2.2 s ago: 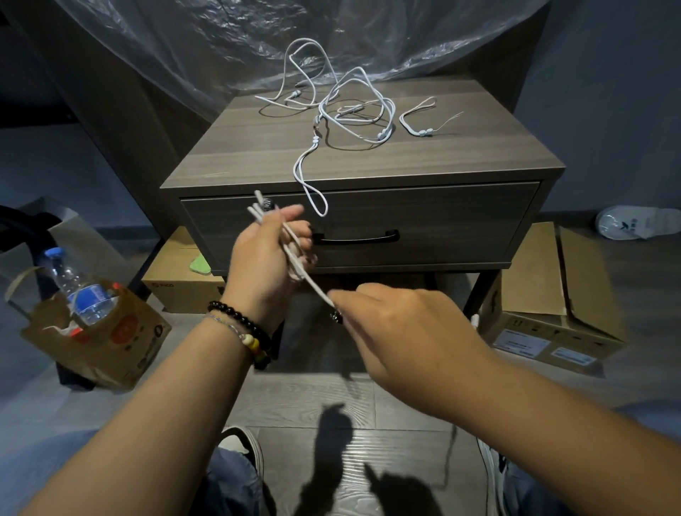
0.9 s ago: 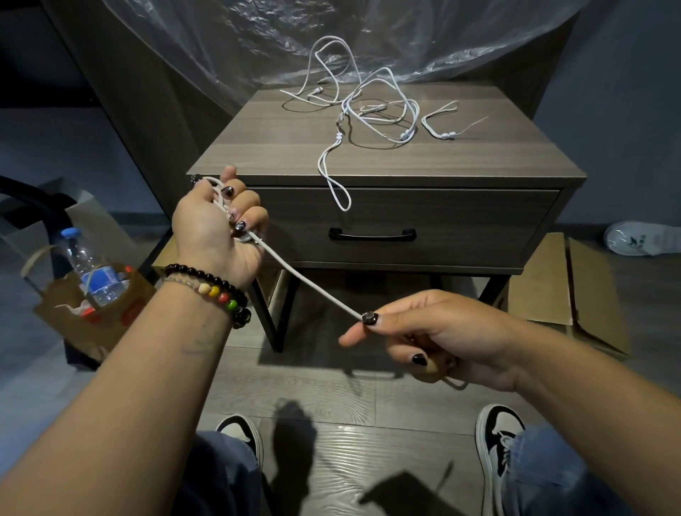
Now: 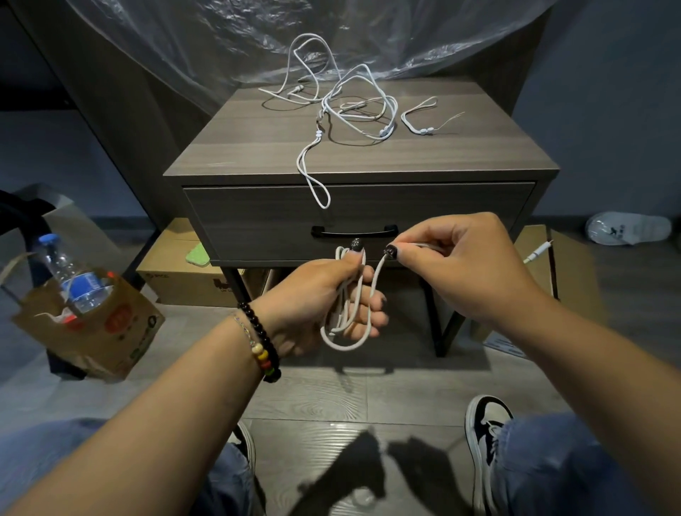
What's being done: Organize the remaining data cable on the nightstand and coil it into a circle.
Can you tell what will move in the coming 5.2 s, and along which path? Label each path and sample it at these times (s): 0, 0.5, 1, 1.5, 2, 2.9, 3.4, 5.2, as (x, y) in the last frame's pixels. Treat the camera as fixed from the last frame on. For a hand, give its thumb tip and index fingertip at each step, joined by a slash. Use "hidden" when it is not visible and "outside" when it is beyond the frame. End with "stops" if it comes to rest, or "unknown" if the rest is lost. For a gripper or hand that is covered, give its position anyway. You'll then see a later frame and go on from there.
white data cable: (351, 298) (352, 278) (333, 246) (359, 271) (349, 278) (294, 256) (291, 252) (338, 251)
left hand: (365, 250)/(379, 278) (375, 260)/(379, 288) (345, 240)/(340, 264) (352, 231)/(366, 289) (364, 235)/(365, 277) (264, 206)/(295, 217) (284, 186)/(308, 218) (357, 232)/(376, 276)
right hand: (395, 245)/(387, 247) (405, 243)/(400, 251) (411, 236)/(405, 255) (380, 254)/(373, 257) (391, 298)/(381, 299) (348, 321)/(332, 324) (379, 285)/(378, 270) (375, 220)/(364, 198)

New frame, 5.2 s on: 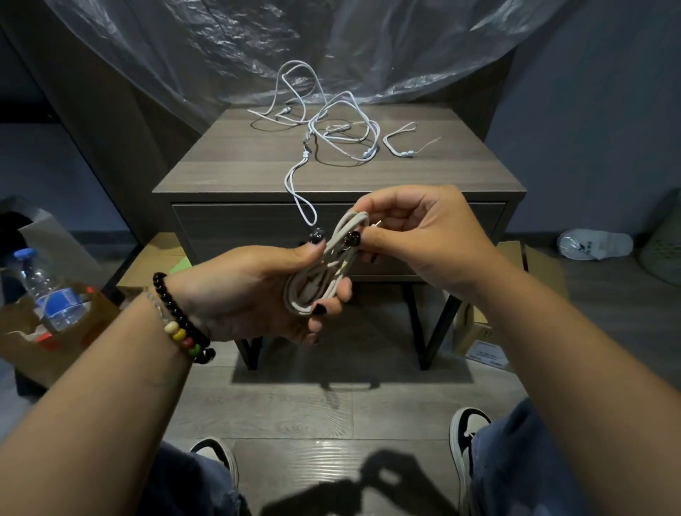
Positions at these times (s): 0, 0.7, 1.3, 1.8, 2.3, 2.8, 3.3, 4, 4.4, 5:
white data cable: (325, 266) (312, 150) (320, 154) (346, 206) (353, 209) (350, 198) (411, 275) (373, 301) (367, 312) (383, 318)
short white lanyard cord: (396, 143) (396, 143) (390, 131) (331, 193) (367, 232) (374, 233) (362, 255) (362, 272) (360, 285) (376, 290)
left hand: (342, 249)/(360, 290) (304, 154)/(313, 187) (314, 158)/(321, 194) (345, 209)/(354, 249) (347, 192)/(356, 246) (346, 179)/(350, 232) (415, 264)/(370, 320) (387, 306)/(369, 306) (376, 322)/(361, 318) (396, 344)/(349, 337)
right hand: (359, 237)/(349, 217) (408, 147)/(407, 135) (414, 136)/(403, 137) (364, 191)/(352, 183) (385, 232)/(370, 235) (407, 260)/(395, 260) (396, 248)/(383, 260) (372, 265)/(361, 256) (380, 279)/(358, 283) (367, 264)/(364, 260)

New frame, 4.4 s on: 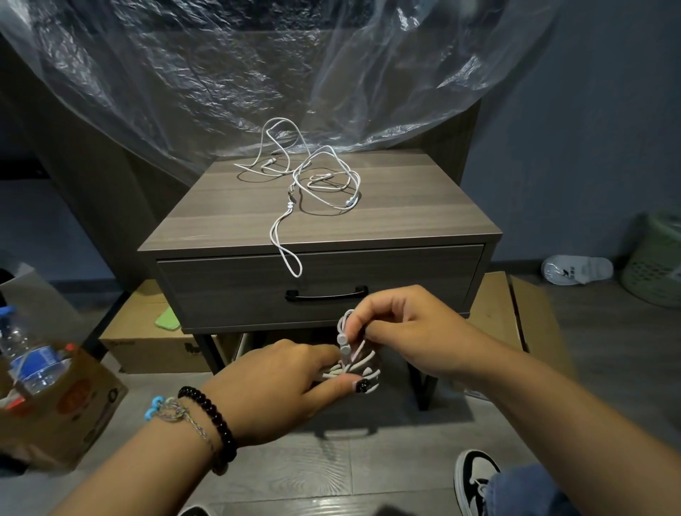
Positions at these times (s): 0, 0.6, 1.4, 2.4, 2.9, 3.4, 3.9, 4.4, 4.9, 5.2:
white data cable: (355, 368) (371, 375) (272, 264) (307, 285) (292, 235) (311, 278) (403, 344) (408, 339) (341, 264) (342, 263)
short white lanyard cord: (347, 340) (362, 346) (319, 291) (330, 314) (338, 268) (332, 305) (403, 307) (396, 320) (340, 273) (336, 273)
left hand: (363, 381)/(350, 373) (384, 406)/(338, 395) (262, 250)/(296, 290) (310, 302)/(321, 293) (306, 260)/(305, 247) (295, 285)/(309, 270) (379, 342)/(396, 331) (387, 337)/(375, 315) (339, 297)/(344, 278) (339, 304)/(334, 264)
right hand: (366, 333)/(343, 340) (352, 321)/(349, 317) (361, 304)/(351, 319) (354, 334)/(367, 350) (400, 283)/(404, 303) (354, 325)/(368, 349) (409, 254)/(399, 274) (391, 263)/(378, 283) (360, 307)/(351, 300) (350, 305)/(350, 313)

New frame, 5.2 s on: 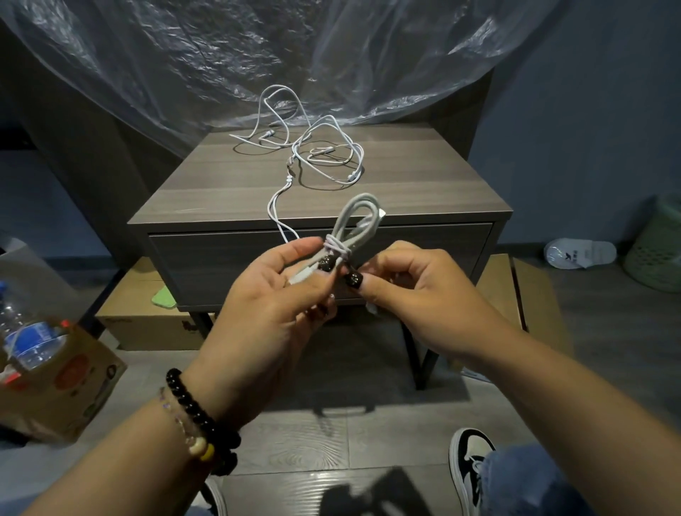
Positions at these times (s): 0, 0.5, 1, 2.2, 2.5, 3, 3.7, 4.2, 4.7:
white data cable: (345, 236) (329, 257) (348, 293) (380, 369) (369, 363) (360, 315) (364, 327) (381, 333) (366, 336)
short white lanyard cord: (338, 248) (340, 264) (365, 291) (382, 358) (374, 359) (376, 324) (360, 327) (380, 337) (383, 341)
left hand: (341, 280)/(336, 239) (327, 280)/(319, 253) (359, 306)/(356, 279) (366, 350)/(347, 347) (356, 341)/(343, 334) (352, 306)/(354, 302) (345, 301)/(347, 304) (355, 317)/(359, 310) (362, 351)/(362, 327)
right hand: (353, 282)/(353, 290) (368, 298)/(363, 300) (393, 290)/(395, 296) (381, 369)/(373, 347) (371, 366)/(366, 358) (356, 333)/(377, 318) (366, 323)/(364, 318) (385, 317)/(382, 315) (384, 338)/(385, 332)

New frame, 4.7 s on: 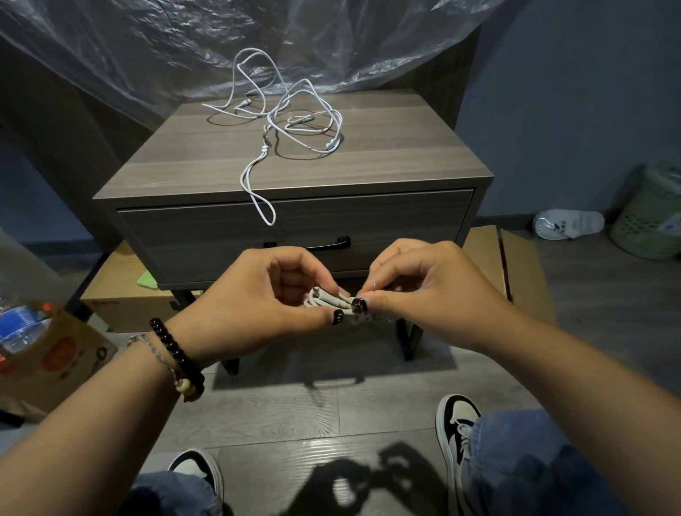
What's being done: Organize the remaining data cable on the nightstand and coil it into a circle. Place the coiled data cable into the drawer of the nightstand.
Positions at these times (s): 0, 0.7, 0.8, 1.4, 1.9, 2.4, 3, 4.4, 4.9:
white data cable: (338, 303) (361, 326) (361, 314) (375, 262) (374, 262) (315, 295) (204, 243) (227, 285) (223, 282)
short white lanyard cord: (355, 307) (360, 326) (364, 317) (372, 266) (370, 267) (319, 294) (214, 244) (233, 284) (255, 290)
nightstand drawer with black handle: (309, 240) (309, 240) (309, 240) (310, 242) (310, 277) (301, 342) (305, 369) (305, 369) (307, 340)
left hand: (334, 318)/(334, 295) (334, 327)/(347, 296) (328, 312)/(336, 272) (326, 275)/(298, 199) (320, 307)/(280, 220) (239, 323)/(240, 275) (201, 334)/(191, 279) (176, 277)/(179, 272) (211, 300)/(209, 252)
right hand: (357, 305)/(357, 298) (360, 341)/(351, 320) (361, 325)/(355, 307) (374, 262)/(369, 253) (371, 262)/(371, 238) (320, 293)/(319, 263) (216, 245)/(230, 229) (240, 268)/(247, 271) (267, 262)/(284, 273)

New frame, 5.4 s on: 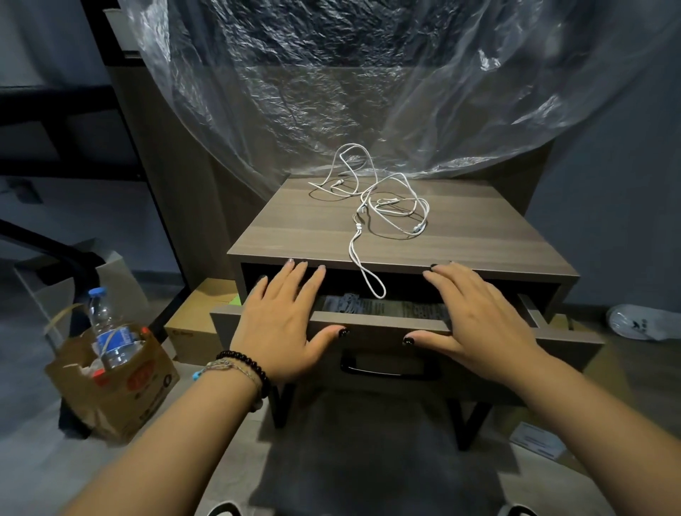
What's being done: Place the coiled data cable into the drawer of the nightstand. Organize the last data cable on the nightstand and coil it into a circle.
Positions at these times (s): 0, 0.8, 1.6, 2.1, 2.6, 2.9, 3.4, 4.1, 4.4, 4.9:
nightstand drawer with black handle: (389, 360) (387, 307) stops
white lanyard loop with bead: (358, 257) (351, 266) (339, 228) (332, 222) stops
white data cable: (396, 205) (396, 205) (396, 205) (390, 183) (405, 173) (426, 199) (430, 218) (352, 249) (333, 252) (322, 256)
thin white lanyard loop: hidden hidden hidden hidden hidden (502, 184) (501, 179) (386, 200) (383, 207) (405, 197)
left hand: (340, 321)/(321, 262) (348, 281)/(354, 238) (338, 228)/(333, 194) (387, 271)/(355, 202) (381, 280)/(347, 200) (407, 265)/(356, 203) (414, 217)/(433, 211) (376, 219)/(385, 225) (345, 230)/(361, 244) (331, 234)/(348, 250)
right hand: (408, 333)/(424, 271) (403, 286)/(426, 256) (392, 235)/(403, 211) (404, 158)/(399, 174) (457, 89)/(441, 98) (512, 56)/(491, 64) (498, 93)/(484, 92) (385, 190)/(390, 196) (401, 173)/(398, 180) (428, 200)/(425, 197)

